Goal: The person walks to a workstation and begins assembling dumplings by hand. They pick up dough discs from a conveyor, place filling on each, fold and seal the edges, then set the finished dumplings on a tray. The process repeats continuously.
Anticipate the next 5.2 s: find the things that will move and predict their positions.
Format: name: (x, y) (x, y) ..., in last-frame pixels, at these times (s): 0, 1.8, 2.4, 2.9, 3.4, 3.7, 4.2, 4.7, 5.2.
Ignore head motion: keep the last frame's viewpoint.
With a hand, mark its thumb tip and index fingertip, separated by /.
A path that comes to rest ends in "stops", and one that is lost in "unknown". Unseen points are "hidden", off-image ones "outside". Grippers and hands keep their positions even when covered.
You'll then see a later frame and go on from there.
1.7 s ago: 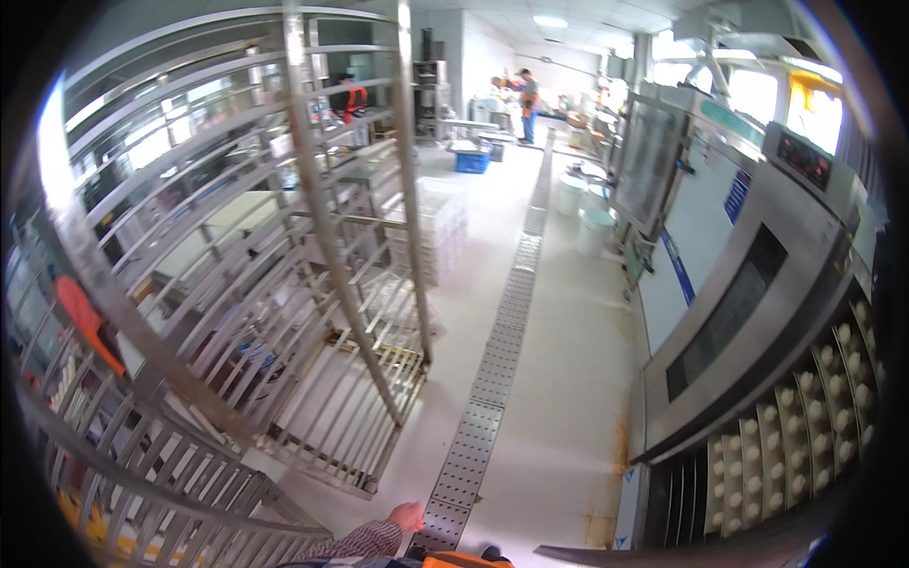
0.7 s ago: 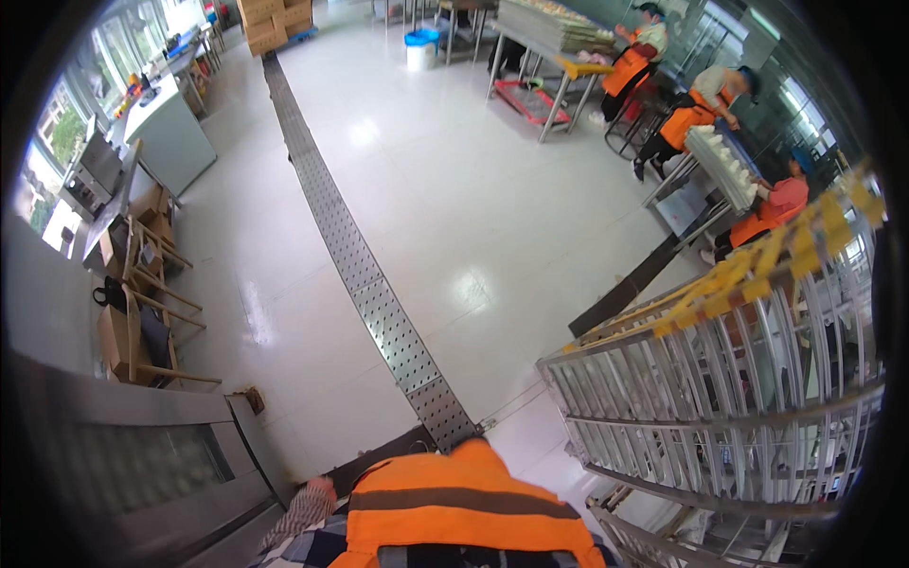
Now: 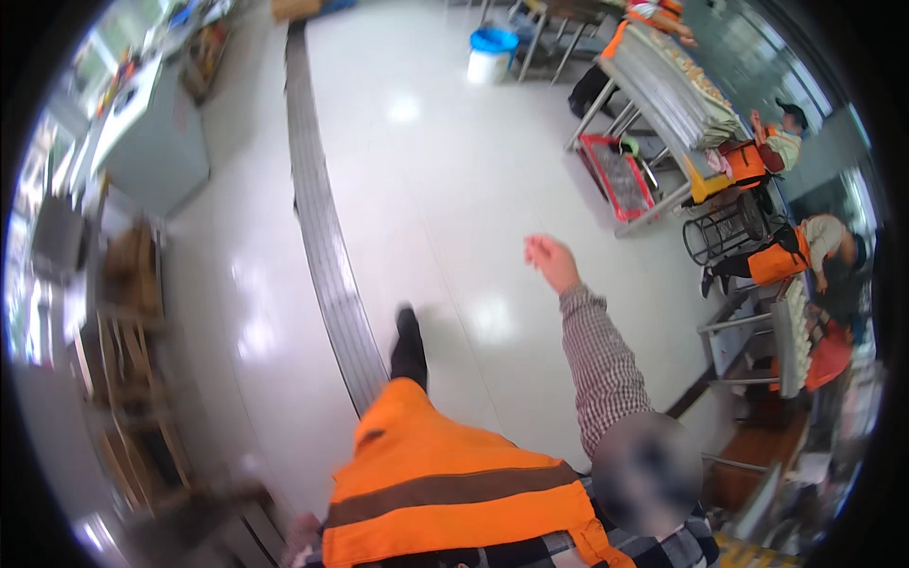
left hand: (310, 463)/(313, 465) (374, 4)/(374, 7) outside outside outside outside outside outside outside
right hand: (537, 263)/(532, 255) outside outside outside outside outside outside outside outside

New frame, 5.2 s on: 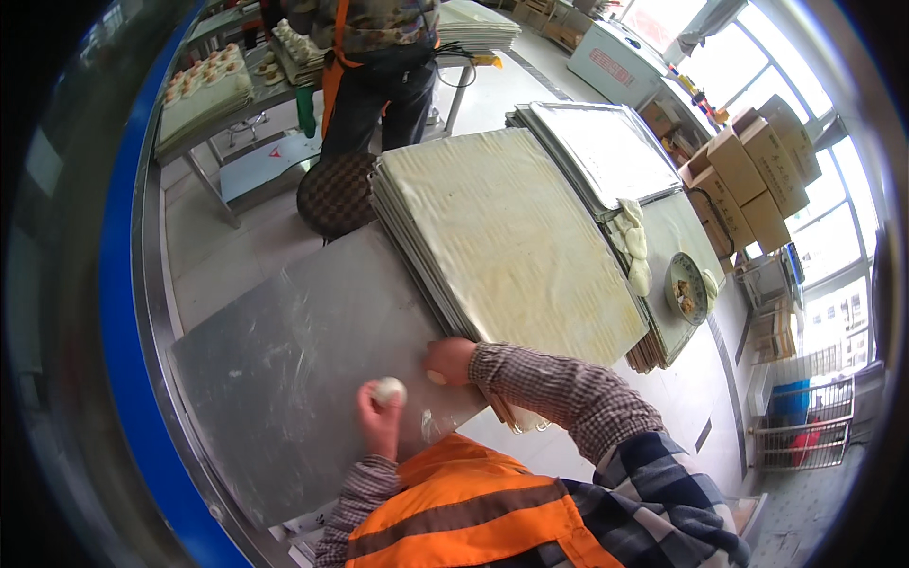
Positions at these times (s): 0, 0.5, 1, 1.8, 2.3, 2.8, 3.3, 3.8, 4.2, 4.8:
pleated white bun: (388, 392) (413, 148) (404, 166) (407, 161) stops
pleated white bun: (436, 375) (463, 142) (450, 148) stops
left hand: (397, 393)/(379, 380) (423, 159)/(403, 140) (414, 194)/(390, 147) (405, 187)/(395, 154) (414, 189)/(394, 154) (272, 337)/(263, 330) (253, 455)/(248, 447) (270, 456)/(260, 444) (261, 457)/(251, 444) (242, 452)/(231, 437)
right hand: (440, 380)/(427, 369) (458, 145)/(460, 139) (470, 168)/(469, 134) (457, 158)/(463, 130) (509, 156)/(517, 142) (469, 148)/(462, 126) (264, 399)/(265, 388) (272, 410)/(266, 391) (285, 403)/(268, 382) (296, 402)/(275, 370)

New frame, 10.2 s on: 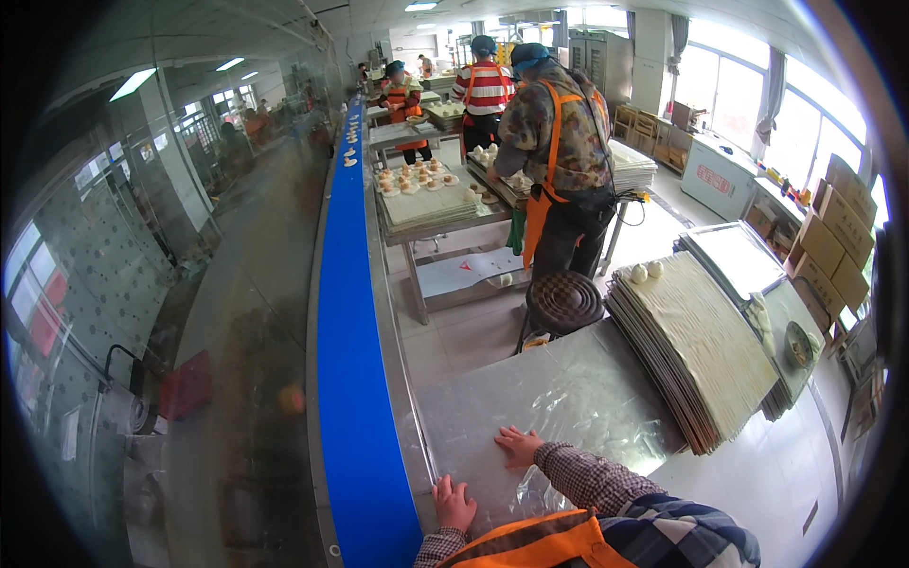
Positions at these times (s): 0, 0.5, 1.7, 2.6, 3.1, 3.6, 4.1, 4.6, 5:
dough disc with filling: (349, 162) (349, 162) (349, 162) (349, 162) (349, 162) (349, 162) (349, 162) (333, 302) (316, 334)
left hand: (472, 500)/(464, 486) (472, 500)/(464, 486) (474, 500)/(466, 487) (452, 478)/(443, 467) (414, 459)/(405, 449) (372, 422)/(365, 416) (342, 337)/(330, 341) (347, 354)/(341, 350) (357, 406)/(336, 392)

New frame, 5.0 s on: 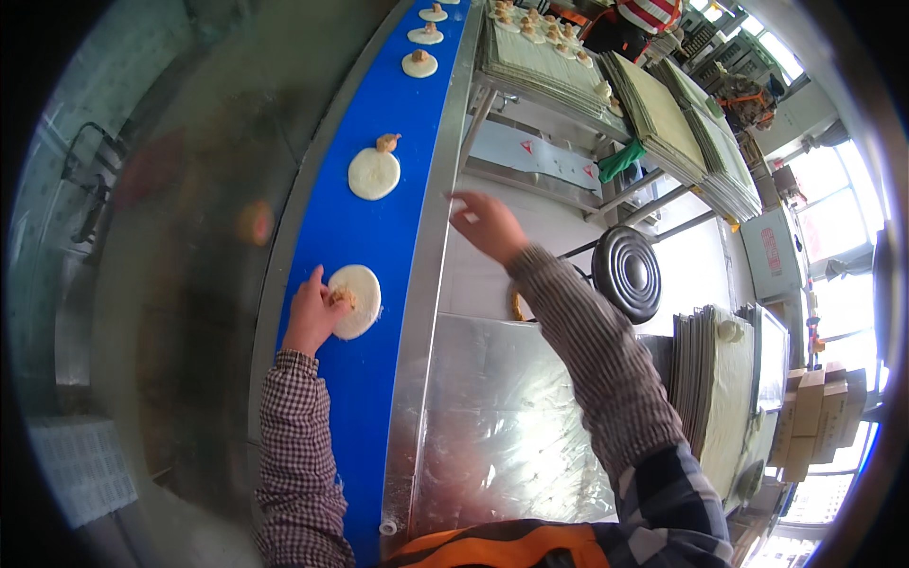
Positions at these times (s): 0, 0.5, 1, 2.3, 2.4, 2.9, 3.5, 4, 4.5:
dough disc with filling: (352, 301) (341, 410) (366, 502) hidden hidden (623, 412) stops
dough disc with filling: (374, 172) (350, 260) hidden hidden hidden (659, 378) stops
dough disc with filling: (419, 64) (419, 64) (419, 64) (334, 440) (332, 447) (344, 525) (522, 453) (501, 446) (501, 446)
dough disc with filling: (425, 35) (425, 35) (425, 35) (334, 313) (332, 321) (320, 452) (599, 375) (593, 371) (587, 366)
dough disc with filling: (433, 14) (433, 14) (433, 14) (433, 14) (433, 14) (433, 14) (433, 14) (318, 473) outside
dough disc with filling: hidden hidden (384, 129) (384, 129) (384, 129) (384, 129) (384, 129) (337, 366) (331, 510)
left hand: (345, 303)/(320, 266) (346, 416)/(326, 401) (303, 500)/(305, 477) (336, 413)/(321, 395) (336, 421)/(319, 402) (316, 521)/(296, 500) (513, 449)/(501, 421) (316, 483)/(298, 469) (298, 567)/(276, 552)
right hand: (455, 223)/(450, 199) (356, 241)/(340, 227) (304, 366)/(301, 347) (338, 322)/(326, 296) (337, 332)/(326, 301) (322, 458)/(318, 434) (592, 361)/(600, 335) (347, 358)/(330, 340) (323, 503)/(313, 481)

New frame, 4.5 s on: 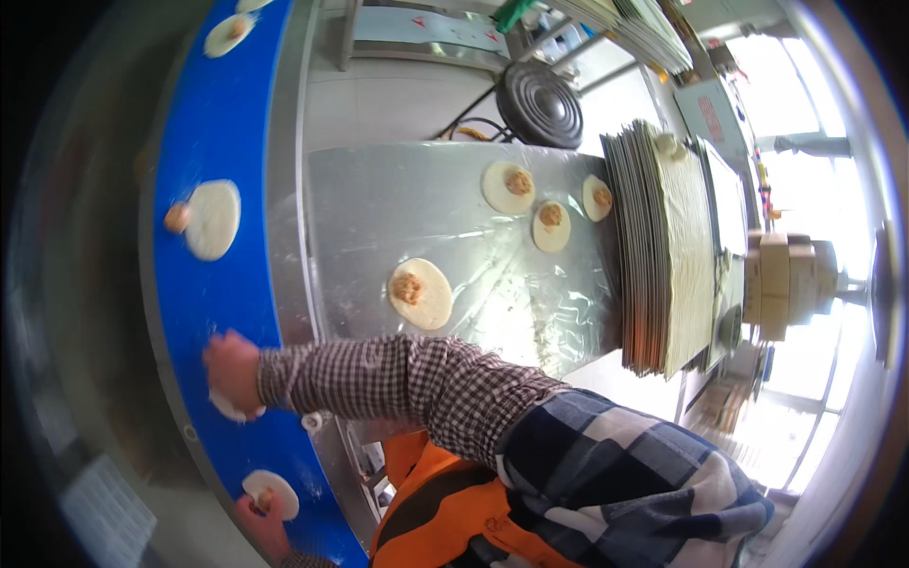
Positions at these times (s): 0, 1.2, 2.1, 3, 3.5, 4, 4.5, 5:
dough disc with filling: (270, 496) (527, 283) stops
dough disc with filling: (234, 402) hidden (595, 255) stops
dough disc with filling: (212, 219) (254, 404) (315, 518) (457, 328) stops
dough disc with filling: (229, 34) (229, 34) (262, 361) (499, 244) stops
plain dough disc: (254, 4) (254, 4) (254, 4) (254, 4) (499, 90) (665, 238) hidden hidden
dough disc with filling: hidden hidden hidden outside outside outside outside (203, 174)
left hand: (268, 502)/(244, 492) (247, 413)/(220, 420) (307, 523)/(302, 526) (319, 406)/(297, 410) (312, 523)/(298, 519) (546, 297)/(550, 269) (306, 279)/(303, 276) (218, 184)/(201, 176)
right hand: (246, 407)/(230, 384) (265, 188)/(232, 178) (259, 401)/(247, 397) (481, 205)/(475, 183) (352, 382)/(333, 362) (671, 239)/(667, 224) (692, 278)/(692, 273) (309, 45)/(298, 30)

